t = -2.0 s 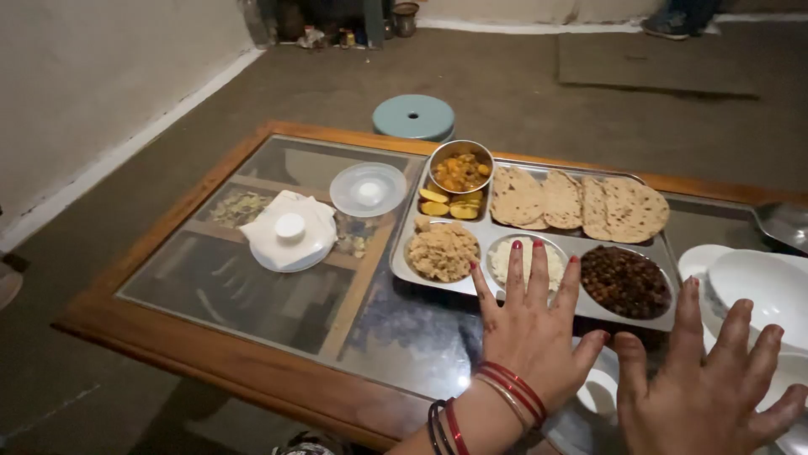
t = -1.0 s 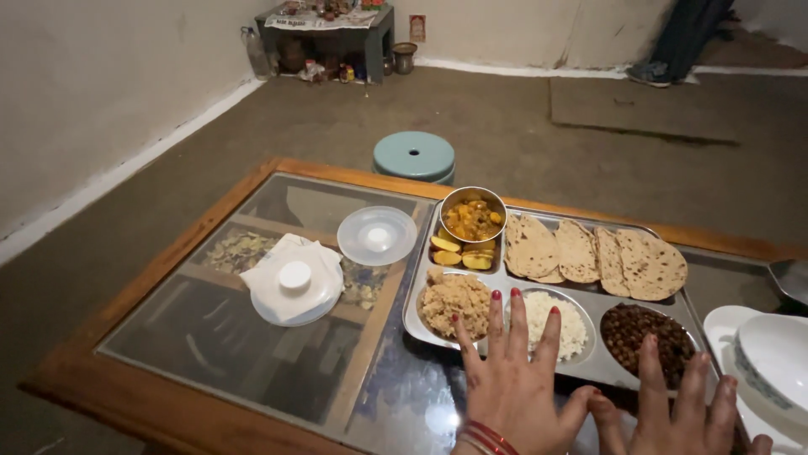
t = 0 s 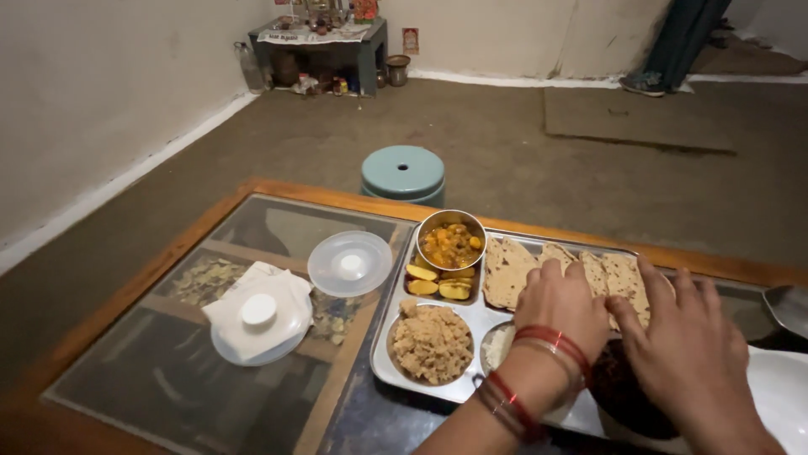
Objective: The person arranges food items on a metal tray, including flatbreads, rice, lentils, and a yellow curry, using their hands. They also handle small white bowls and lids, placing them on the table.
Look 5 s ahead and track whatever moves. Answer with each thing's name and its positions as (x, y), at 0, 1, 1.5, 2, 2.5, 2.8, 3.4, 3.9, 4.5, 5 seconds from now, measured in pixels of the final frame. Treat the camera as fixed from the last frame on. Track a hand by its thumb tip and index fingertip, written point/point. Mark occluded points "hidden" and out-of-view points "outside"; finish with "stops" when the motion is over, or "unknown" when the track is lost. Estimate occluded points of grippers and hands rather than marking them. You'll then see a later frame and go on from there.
folded flatbread: (627, 283) (639, 289) (681, 255) (651, 272) (659, 270) (667, 265) stops
folded flatbread: (593, 272) (610, 273) (624, 273) stops
folded flatbread: (557, 257) (557, 257) (557, 257) (557, 257) (568, 267) (578, 275) (572, 274) (589, 283) (609, 274) (609, 274)
folded flatbread: (508, 270) (508, 270) (508, 270) (508, 270) (508, 270) (508, 270) (508, 270) (493, 259) (501, 252) (502, 253)
left hand: (602, 301)/(577, 279) (579, 267)/(580, 279) (581, 265)/(604, 279) (597, 279)/(585, 271) (571, 263)/(563, 257) (538, 260)/(532, 256) (535, 264)/(531, 260) (521, 255)/(514, 257) (532, 275)/(504, 260) (546, 277)/(526, 271)
right hand: (611, 299)/(648, 252) (655, 292)/(668, 275) (705, 263)/(718, 252) (665, 281)/(679, 272) (666, 287)/(679, 273) (627, 266)/(633, 262) (593, 286)/(610, 262) (601, 275)/(607, 269) (545, 283)/(559, 289) (549, 277)/(553, 285)

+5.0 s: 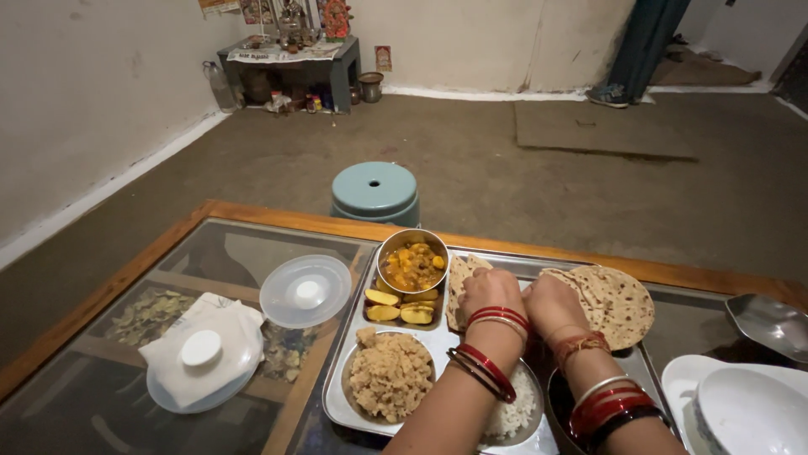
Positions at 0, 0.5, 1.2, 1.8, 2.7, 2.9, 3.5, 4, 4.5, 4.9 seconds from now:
folded flatbread: (472, 272) (539, 300) (566, 306) (582, 309) (562, 300) stops
folded flatbread: (456, 301) (456, 301) (456, 301) (456, 301) (465, 270) (462, 268) (529, 295) (527, 301) (479, 311) (479, 311)
left hand: (518, 295)/(497, 289) (502, 288)/(501, 287) (525, 284)/(515, 270) (553, 285)/(544, 276) (490, 271)/(482, 274) (496, 271)/(479, 274) (507, 283)/(494, 278) (513, 310)/(509, 302) (461, 285)/(461, 284) (377, 288)/(380, 287)
right hand: (522, 294)/(527, 301) (563, 286)/(563, 284) (601, 290)/(601, 287) (591, 292)/(592, 290) (514, 280)/(517, 280) (512, 279)/(515, 281) (543, 299)/(552, 301) (543, 298)/(562, 284) (500, 295)/(508, 295) (438, 314)/(441, 308)

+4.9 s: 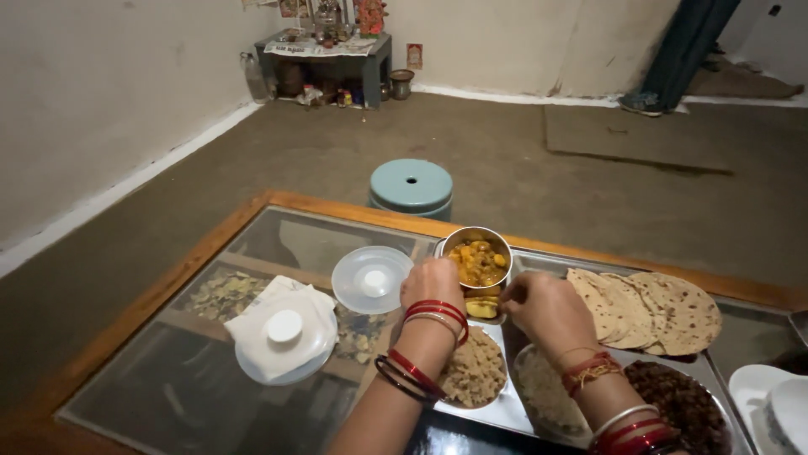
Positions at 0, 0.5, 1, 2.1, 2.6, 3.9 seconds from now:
apple slice: (481, 308) (472, 311) (468, 308) (514, 309) (559, 319) (560, 310)
left hand: (443, 279)/(444, 278) (441, 298)/(441, 291) (442, 291)/(444, 292) (486, 298)/(477, 282) (520, 298)/(521, 294) (542, 314)/(536, 310)
right hand: (505, 307)/(507, 301) (485, 315)/(488, 304) (476, 311)/(485, 306) (529, 311)/(536, 304) (575, 321)/(583, 313) (555, 312)/(556, 299)

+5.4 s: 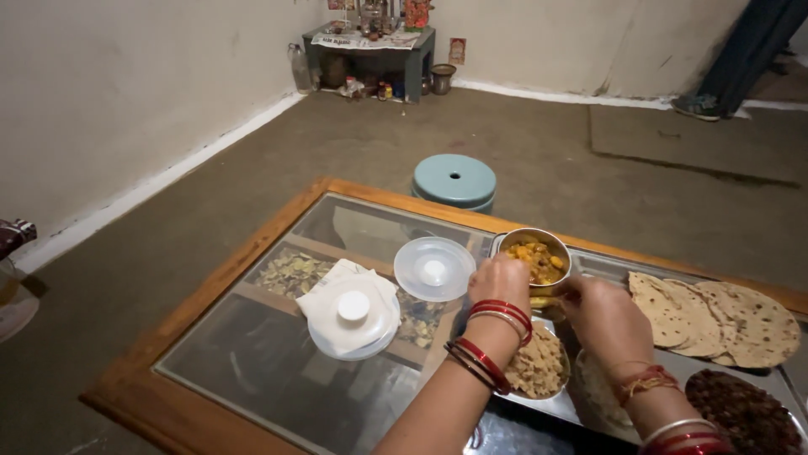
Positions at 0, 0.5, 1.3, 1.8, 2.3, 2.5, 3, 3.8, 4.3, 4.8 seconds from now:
apple slice: (543, 302) (536, 300) (553, 304) (615, 287) (611, 305) (612, 306) (620, 306) (617, 306) (606, 304) (595, 302)
left hand: (509, 280)/(511, 279) (500, 280)/(498, 277) (519, 288)/(518, 279) (586, 290)/(586, 283) (594, 283)/(592, 278) (595, 285)/(591, 280) (600, 294)/(596, 282) (604, 303)/(593, 286) (609, 294)/(599, 285) (609, 337)/(575, 282)
right hand: (560, 299)/(558, 289) (548, 303)/(556, 295) (570, 300)/(573, 295) (636, 287)/(639, 282) (621, 298)/(622, 298) (618, 298)/(619, 297) (623, 308)/(627, 303) (619, 308)/(619, 300) (642, 314)/(659, 282) (626, 352)/(652, 298)

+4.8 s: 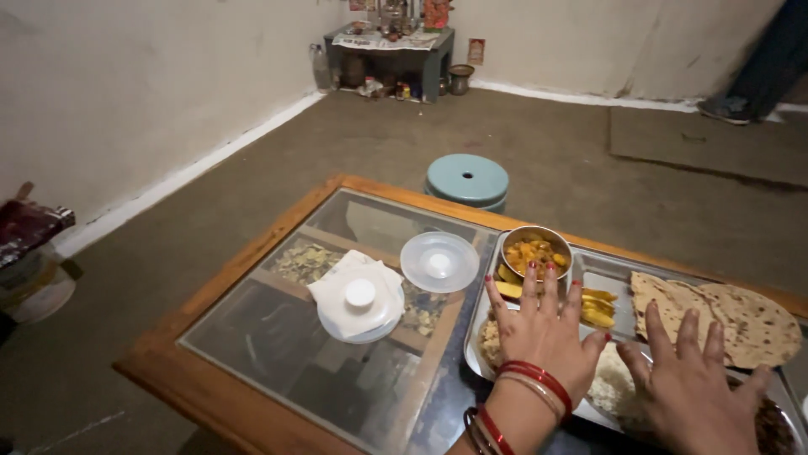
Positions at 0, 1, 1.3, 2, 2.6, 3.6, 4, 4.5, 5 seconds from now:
apple slice: (509, 289) (509, 289) (509, 289) (509, 289) (508, 291) (528, 290) (582, 269) (607, 278) (608, 292)
left hand: (603, 333)/(573, 279) (557, 330)/(519, 282) (535, 314)/(506, 279) (492, 289)/(484, 287) (481, 301)/(483, 292) (513, 289)/(505, 281) (558, 242)/(559, 241) (583, 256)/(587, 254) (596, 272)/(592, 267)
right hand: (625, 351)/(654, 299) (589, 346)/(621, 296) (572, 329)/(590, 289) (531, 302)/(526, 290) (523, 299)/(526, 290) (547, 289)/(547, 287) (599, 274)/(602, 265) (622, 281)/(622, 275) (614, 287)/(614, 282)

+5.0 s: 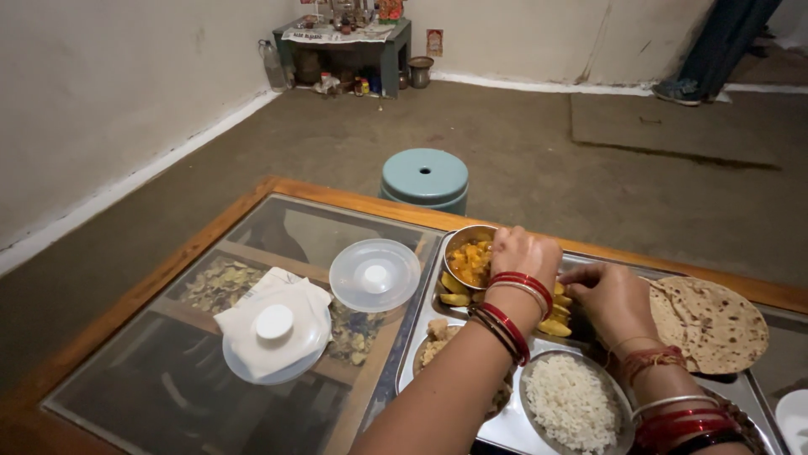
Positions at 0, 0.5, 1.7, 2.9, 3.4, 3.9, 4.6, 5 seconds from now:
apple slice: (559, 291) (560, 291) (539, 282) (539, 282) (539, 282) (539, 282) (539, 282) hidden
apple slice: (476, 300) (476, 300) (476, 300) (476, 300) (476, 300) (472, 300) (489, 304) (541, 296)
left hand: (545, 272)/(541, 266) (549, 270)/(544, 267) (504, 315)/(474, 258) (480, 316)/(457, 287) (472, 312)/(464, 294) (474, 313)/(464, 291) (482, 314)/(474, 291) (534, 285)/(526, 280)
right hand: (565, 286)/(565, 280) (572, 287)/(569, 278) (537, 323)/(574, 272) (496, 302)/(510, 282) (508, 303)/(513, 288) (486, 307)/(499, 294) (518, 313)/(533, 307) (572, 301)/(591, 293)

